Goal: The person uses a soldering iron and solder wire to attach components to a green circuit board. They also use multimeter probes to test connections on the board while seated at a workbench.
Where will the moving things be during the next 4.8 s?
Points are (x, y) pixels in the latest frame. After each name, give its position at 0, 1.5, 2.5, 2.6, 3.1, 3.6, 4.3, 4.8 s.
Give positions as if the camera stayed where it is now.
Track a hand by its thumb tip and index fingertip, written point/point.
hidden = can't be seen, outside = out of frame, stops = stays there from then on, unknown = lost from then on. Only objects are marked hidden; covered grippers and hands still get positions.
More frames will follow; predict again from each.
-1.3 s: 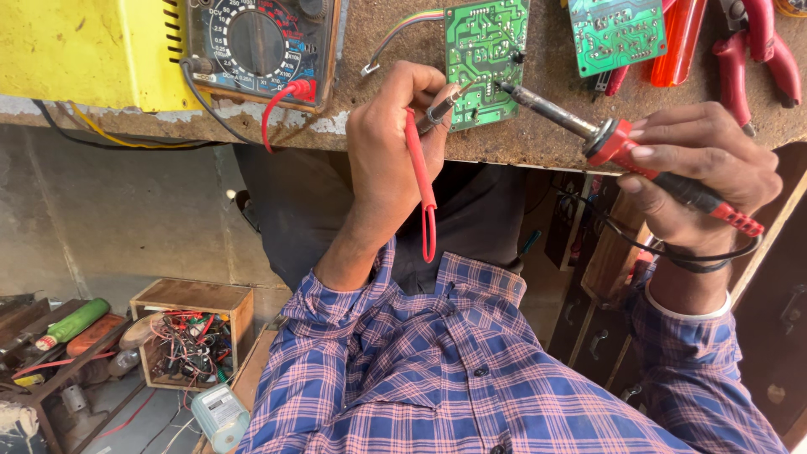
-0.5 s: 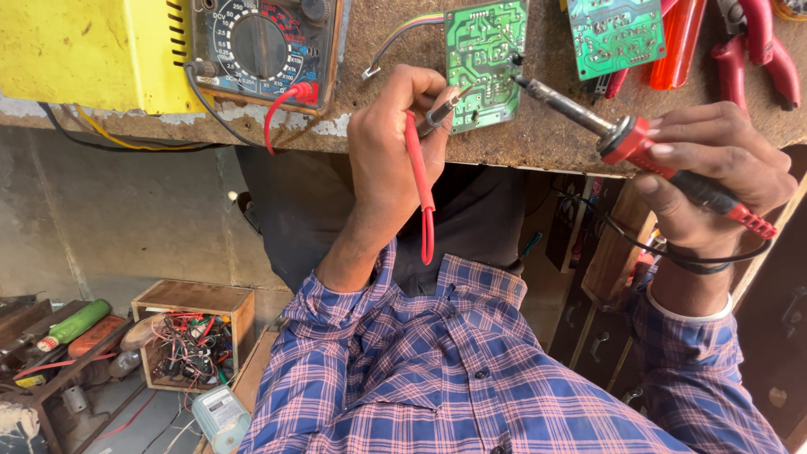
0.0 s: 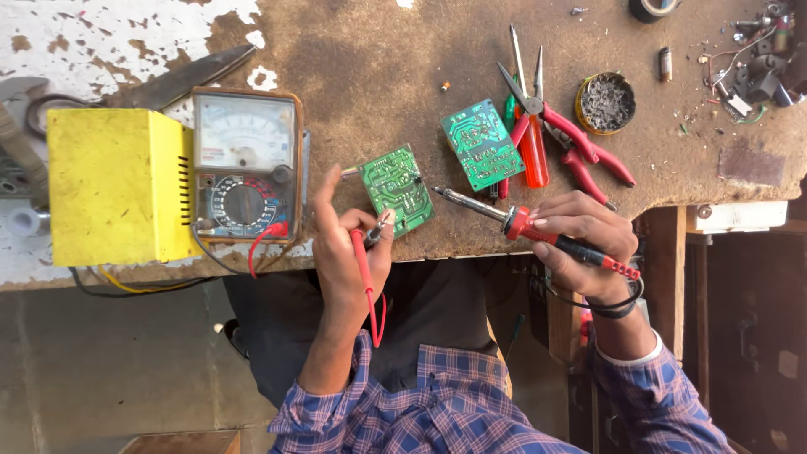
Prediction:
red and black soldering iron: (530, 228) (512, 244) stops
red multimeter probe: (363, 262) (378, 270) stops
left hand: (394, 217)/(338, 171) (401, 225)/(356, 181) stops
right hand: (533, 243)/(539, 221) (513, 259)/(517, 234) stops

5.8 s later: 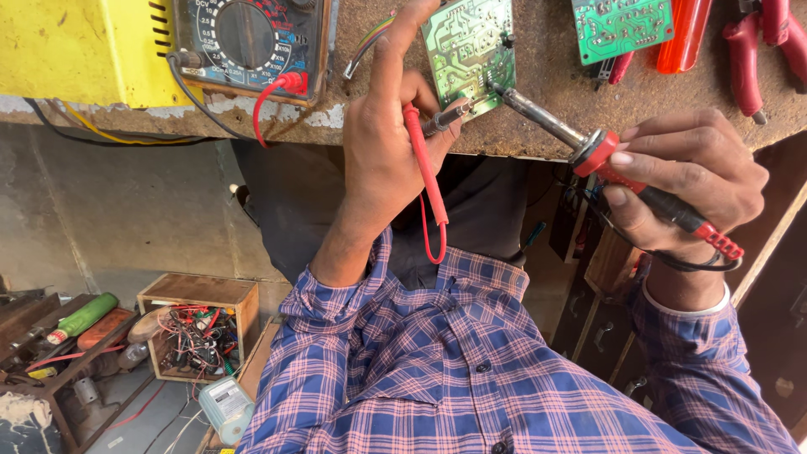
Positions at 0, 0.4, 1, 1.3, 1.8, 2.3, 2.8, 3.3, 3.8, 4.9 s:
red and black soldering iron: (610, 164) (610, 165) outside outside (798, 83) (588, 158) (584, 165) stops
green circuit board with ribbon wire: (470, 55) (473, 57) (485, 39) (484, 40) (478, 46) (454, 41) (457, 49) stops
left hand: (468, 104)/(421, 5) (468, 104)/(421, 6) (467, 104)/(434, 1) (472, 104)/outside (469, 98)/(425, 3) (458, 90)/(395, 6) stops
right hand: (606, 180)/(623, 154) (604, 182)/(620, 157) outside outside outside/(795, 83) (584, 182)/(603, 157) (575, 186)/(592, 167) stops

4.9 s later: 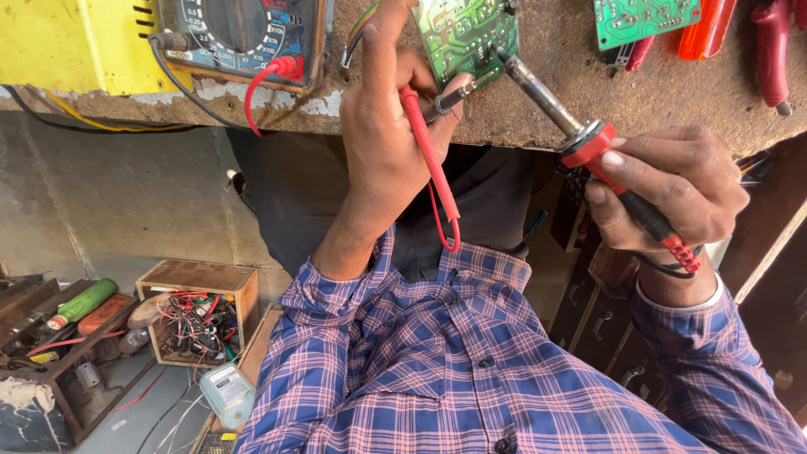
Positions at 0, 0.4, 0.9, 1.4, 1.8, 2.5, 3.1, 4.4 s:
red and black soldering iron: (598, 155) (598, 155) (600, 154) (597, 155) (597, 154) (616, 149) outside (707, 136)
green circuit board with ribbon wire: (467, 33) (469, 33) (466, 32) (470, 34) (469, 32) (468, 38) (478, 16) (470, 33)
left hand: (469, 77)/outside (468, 76)/outside (466, 73)/outside (472, 76)/outside (470, 76)/outside (468, 79)/outside (470, 81)/outside (464, 93)/outside
right hand: (586, 181)/(606, 161) (586, 178)/(606, 158) (590, 182)/(611, 158) (591, 183)/(610, 159) (588, 182)/(607, 160) (611, 174)/(629, 150) outside (752, 173)/(725, 131)

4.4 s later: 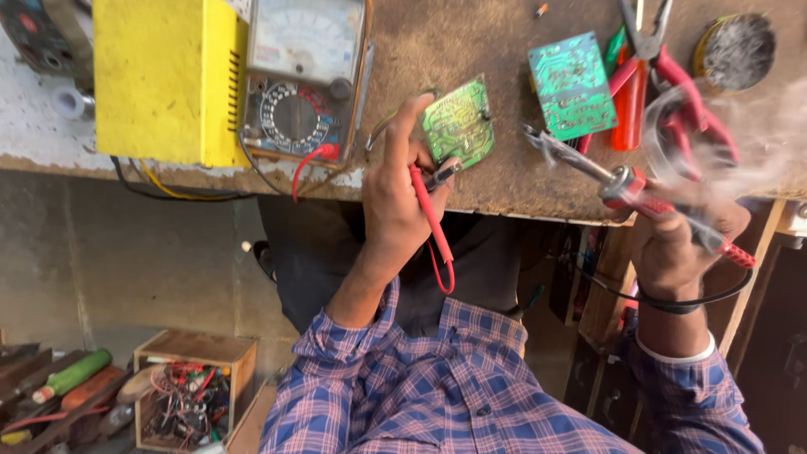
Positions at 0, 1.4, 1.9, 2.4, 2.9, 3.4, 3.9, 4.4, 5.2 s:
red and black soldering iron: (636, 197) (567, 205) (565, 208) (555, 217) (556, 219) (553, 218) (552, 219) (552, 219) (799, 144)
right hand: (669, 221)/(649, 194) (562, 229)/(577, 206) (562, 231)/(577, 208) (551, 237)/(566, 215) (557, 236)/(569, 214) (552, 235)/(565, 214) (550, 237)/(562, 215) (550, 237)/(563, 216) (795, 166)/(778, 137)

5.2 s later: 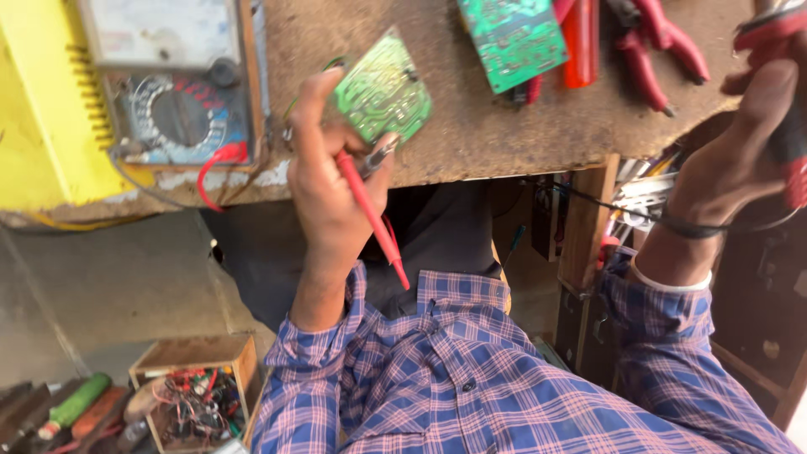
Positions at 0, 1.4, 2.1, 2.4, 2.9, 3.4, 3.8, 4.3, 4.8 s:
red and black soldering iron: (777, 50) (624, 129) (545, 176) (536, 177) (520, 188) (504, 197) stops
green circuit board with ribbon wire: (382, 91) (378, 94) (380, 99) (375, 103) stops
left hand: (395, 135)/(330, 82) (387, 141)/(323, 71) (387, 144)/(315, 77) (388, 143)/(315, 85) (385, 143)/(322, 98) (385, 139)/(320, 95) (383, 138)/(320, 100) (382, 139)/(324, 110) (381, 145)/(323, 106)
right hand: (773, 78)/(753, 44) (629, 152)/(644, 121) (546, 185)/(555, 167) (540, 189)/(549, 166) (521, 203)/(530, 179) (503, 216)/(507, 200) (507, 213)/(512, 200) (505, 214)/(511, 198) (510, 214)/(518, 199)

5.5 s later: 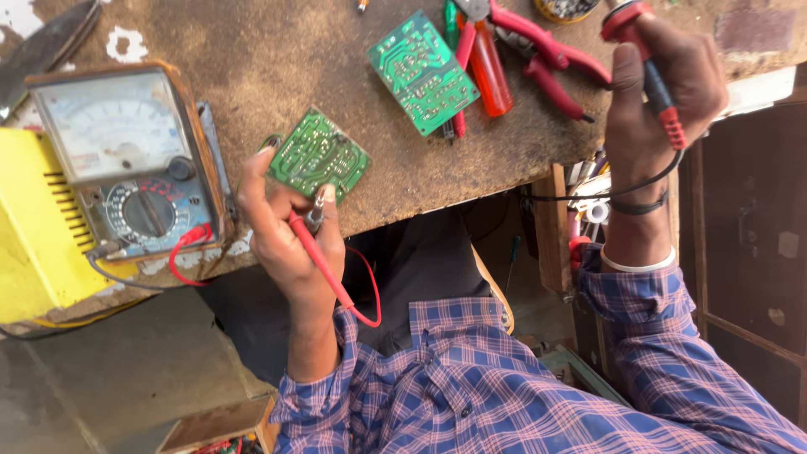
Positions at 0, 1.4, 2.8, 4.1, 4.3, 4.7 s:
red and black soldering iron: (629, 30) (471, 206) (457, 211) (472, 208) (583, 107) (641, 27)
green circuit board with ribbon wire: (318, 159) (307, 164) (306, 174) (308, 171) (307, 163) (314, 158)
left hand: (330, 186)/(268, 159) (327, 192)/(248, 171) (329, 194)/(247, 175) (325, 194)/(247, 171) (326, 194)/(253, 172) (326, 186)/(262, 160)
right hand: (629, 47)/(641, 32) (477, 221)/(483, 196) (460, 230)/(465, 209) (482, 223)/(485, 201) (591, 143)/(589, 116) (645, 45)/(651, 29)

